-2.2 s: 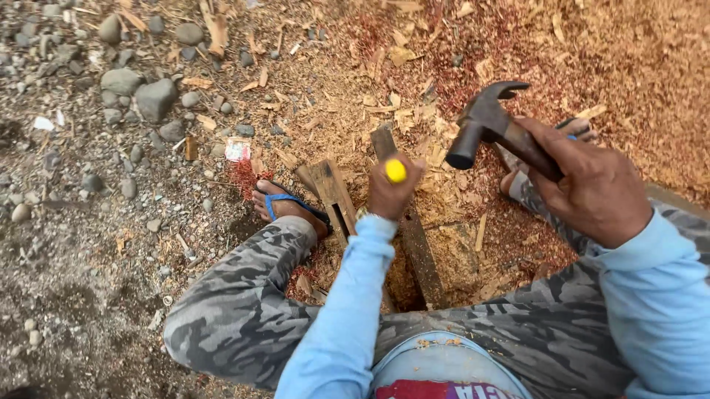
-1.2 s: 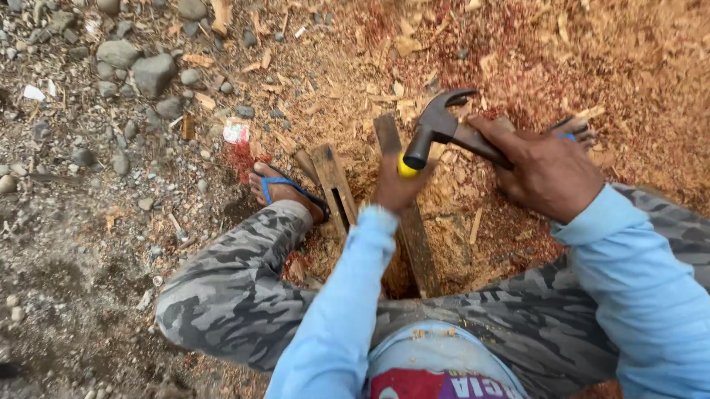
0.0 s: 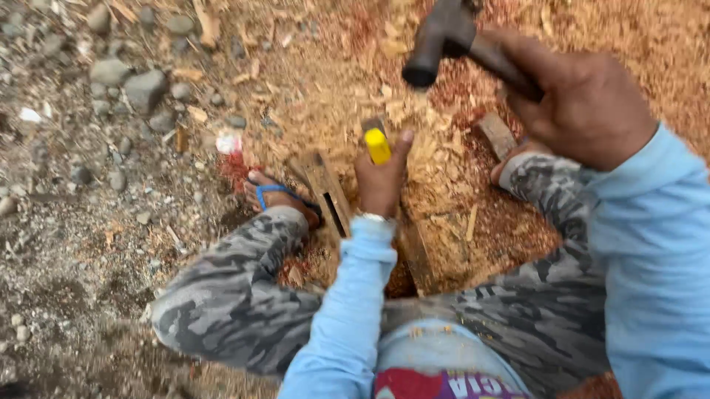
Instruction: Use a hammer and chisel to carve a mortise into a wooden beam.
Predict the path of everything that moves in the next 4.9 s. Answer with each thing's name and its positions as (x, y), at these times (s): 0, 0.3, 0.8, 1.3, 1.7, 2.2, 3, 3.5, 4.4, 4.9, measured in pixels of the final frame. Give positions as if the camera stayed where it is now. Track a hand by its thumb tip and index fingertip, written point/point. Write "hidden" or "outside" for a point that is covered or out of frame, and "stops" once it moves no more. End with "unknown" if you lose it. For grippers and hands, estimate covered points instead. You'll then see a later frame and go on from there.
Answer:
claw hammer with wooden handle: (499, 67) (507, 81) (505, 63) (454, 143) (453, 181) (512, 161) (517, 220) (555, 260) (529, 275) (489, 237)
yellow-handled chisel: (378, 151) (382, 152) (387, 149) (400, 160) (418, 207) (393, 184) (398, 208) (431, 201) (424, 203) (406, 149)
left hand: (406, 139)/(397, 156) (405, 141)/(397, 156) (411, 137)/(404, 148) (425, 147)/(418, 132) (441, 192)/(431, 190) (420, 175)/(410, 187) (432, 202)/(420, 213) (460, 199)/(450, 197) (443, 194)/(441, 202) (436, 149)/(431, 154)
right hand: (501, 94)/(487, 40) (505, 110)/(496, 43) (500, 87)/(493, 24) (462, 135)/(434, 112) (472, 181)/(448, 153) (502, 182)/(508, 136) (500, 228)/(513, 205) (516, 272)/(555, 227) (488, 283)/(513, 243) (488, 263)/(496, 226)

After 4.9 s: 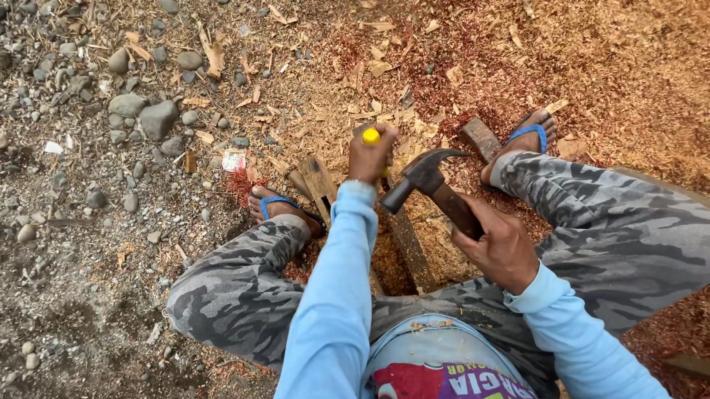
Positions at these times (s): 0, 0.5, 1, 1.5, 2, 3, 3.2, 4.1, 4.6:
claw hammer with wooden handle: (450, 204) (471, 194) (475, 189) (472, 194) (482, 188) (466, 185) (463, 179) (479, 190) (479, 190)
yellow-handled chisel: (372, 141) (409, 258) (410, 246) (396, 228) (383, 243) (266, 194) (284, 146) (376, 143) (381, 146)
left hand: (398, 137)/(396, 143) (429, 293)/(437, 279) (425, 251)/(419, 247) (409, 245)/(419, 218) (384, 230)/(406, 206) (275, 185)/(268, 179) (298, 146)/(287, 129) (393, 152)/(386, 137) (396, 157)/(388, 140)
right hand: (453, 228)/(455, 193) (456, 211)/(471, 189) (462, 210)/(475, 187) (458, 209)/(475, 188) (465, 207)/(481, 188) (445, 197)/(459, 181) (447, 197)/(459, 173) (463, 206)/(474, 189) (462, 206)/(474, 189)

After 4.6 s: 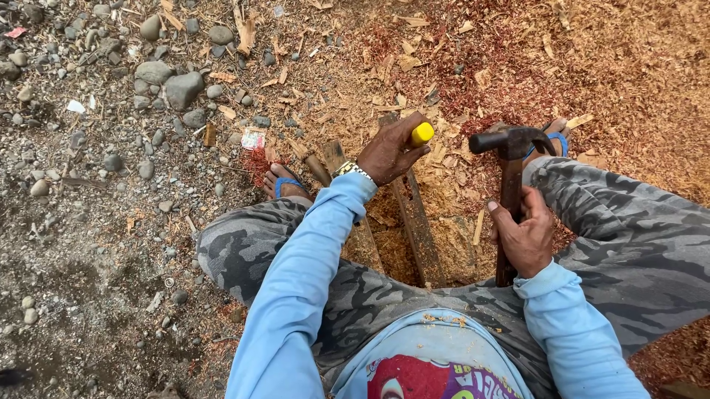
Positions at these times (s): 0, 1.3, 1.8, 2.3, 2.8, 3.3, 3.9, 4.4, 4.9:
claw hammer with wooden handle: (511, 191) (511, 193) (511, 192) (509, 192) (509, 193) (517, 186) (497, 192) (502, 203) (497, 202)
yellow-handled chisel: (419, 136) (429, 138) (428, 139) (427, 141) (427, 142) (425, 146) (417, 145) (392, 144) (388, 141)
left hand: (432, 149)/(428, 131) (443, 150)/(439, 132) (442, 152)/(438, 133) (442, 153)/(436, 132) (442, 153)/(438, 133) (438, 155)/(436, 139) (430, 158)/(428, 144) (414, 151)/(408, 138) (410, 149)/(403, 136)
right hand: (493, 205)/(506, 189) (493, 207)/(505, 191) (492, 207)/(506, 190) (492, 207)/(505, 190) (490, 208)/(502, 191) (492, 195)/(518, 170) (473, 206)/(507, 174) (478, 210)/(502, 193) (474, 211)/(497, 193)

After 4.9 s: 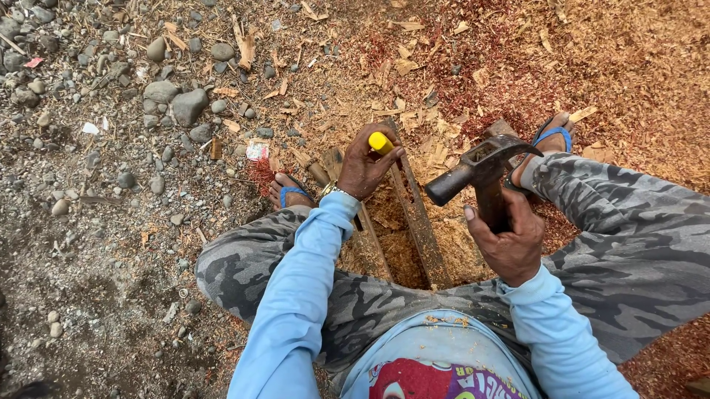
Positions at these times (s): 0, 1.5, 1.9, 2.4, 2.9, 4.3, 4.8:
claw hammer with wooden handle: (490, 199) (481, 197) (438, 192) (442, 183) (452, 195) (448, 182) (474, 175)
yellow-handled chisel: (382, 145) (388, 155) (391, 158) (395, 162) (398, 166) (397, 164) (414, 210)
left hand: (404, 151)/(396, 139) (407, 157)/(401, 145) (412, 171)/(411, 162) (413, 173)/(412, 154) (410, 173)/(409, 154) (408, 169)/(409, 158) (417, 217)/(427, 205)
right hand: (468, 209)/(491, 191) (461, 208)/(485, 188) (443, 212)/(448, 168) (450, 207)/(448, 155) (454, 212)/(456, 166) (443, 197)/(449, 152) (468, 192)/(477, 156)

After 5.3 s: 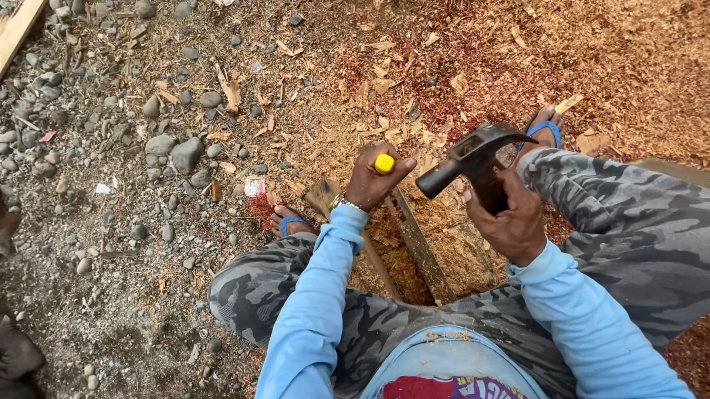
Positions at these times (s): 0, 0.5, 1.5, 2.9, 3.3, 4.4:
claw hammer with wooden handle: (488, 186) (477, 210) (428, 201) (509, 156) (516, 136) (507, 144)
yellow-handled chisel: (384, 166) (396, 181) (381, 173) (373, 131) (364, 141) (347, 129)
left hand: (412, 162)/(398, 171) (423, 180)/(404, 185) (398, 179)/(402, 171) (393, 119)/(387, 129) (376, 129)/(374, 133) (359, 118)/(364, 133)
right hand: (471, 195)/(489, 185) (460, 215)/(473, 203) (436, 218)/(444, 200) (482, 167)/(491, 145) (485, 149)/(497, 133) (479, 156)/(490, 138)

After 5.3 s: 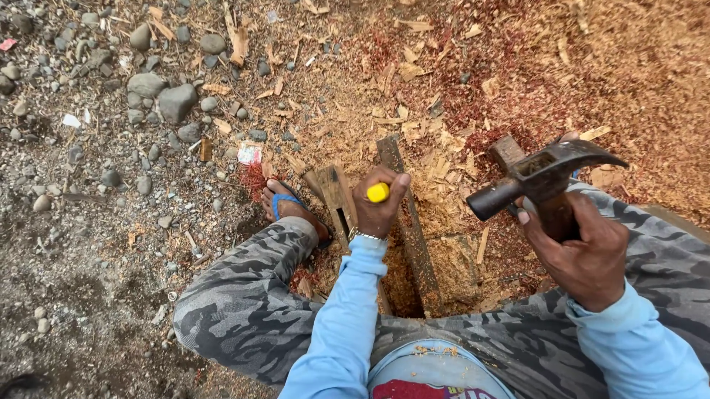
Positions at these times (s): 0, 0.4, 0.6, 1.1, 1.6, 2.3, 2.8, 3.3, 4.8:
claw hammer with wooden handle: (557, 213) (555, 203) (555, 211) (559, 204) (559, 217) (509, 193) (517, 187) (558, 191) (545, 208)
yellow-handled chisel: (379, 193) (386, 166) (385, 171) (387, 179) (289, 184) (313, 214) (330, 235) (330, 235) hidden
wooden-handled chisel: (314, 185) (314, 185) (314, 185) (314, 185) (314, 185) (314, 185) (308, 184) (226, 137) (436, 190)
left hand: (405, 175)/(400, 186) (408, 148)/(398, 162) (405, 148)/(400, 154) (405, 160)/(400, 169) (294, 175)/(283, 173) (329, 206)/(320, 208) (327, 199)/(310, 201) (215, 139)/(203, 134) (452, 190)/(439, 170)
right hand: (523, 213)/(539, 197) (523, 201)/(544, 193) (526, 205)/(547, 196) (529, 207)/(544, 194) (520, 214)/(530, 208) (489, 203)/(505, 195) (492, 200)/(505, 185) (520, 199)/(534, 179) (516, 220)/(537, 195)

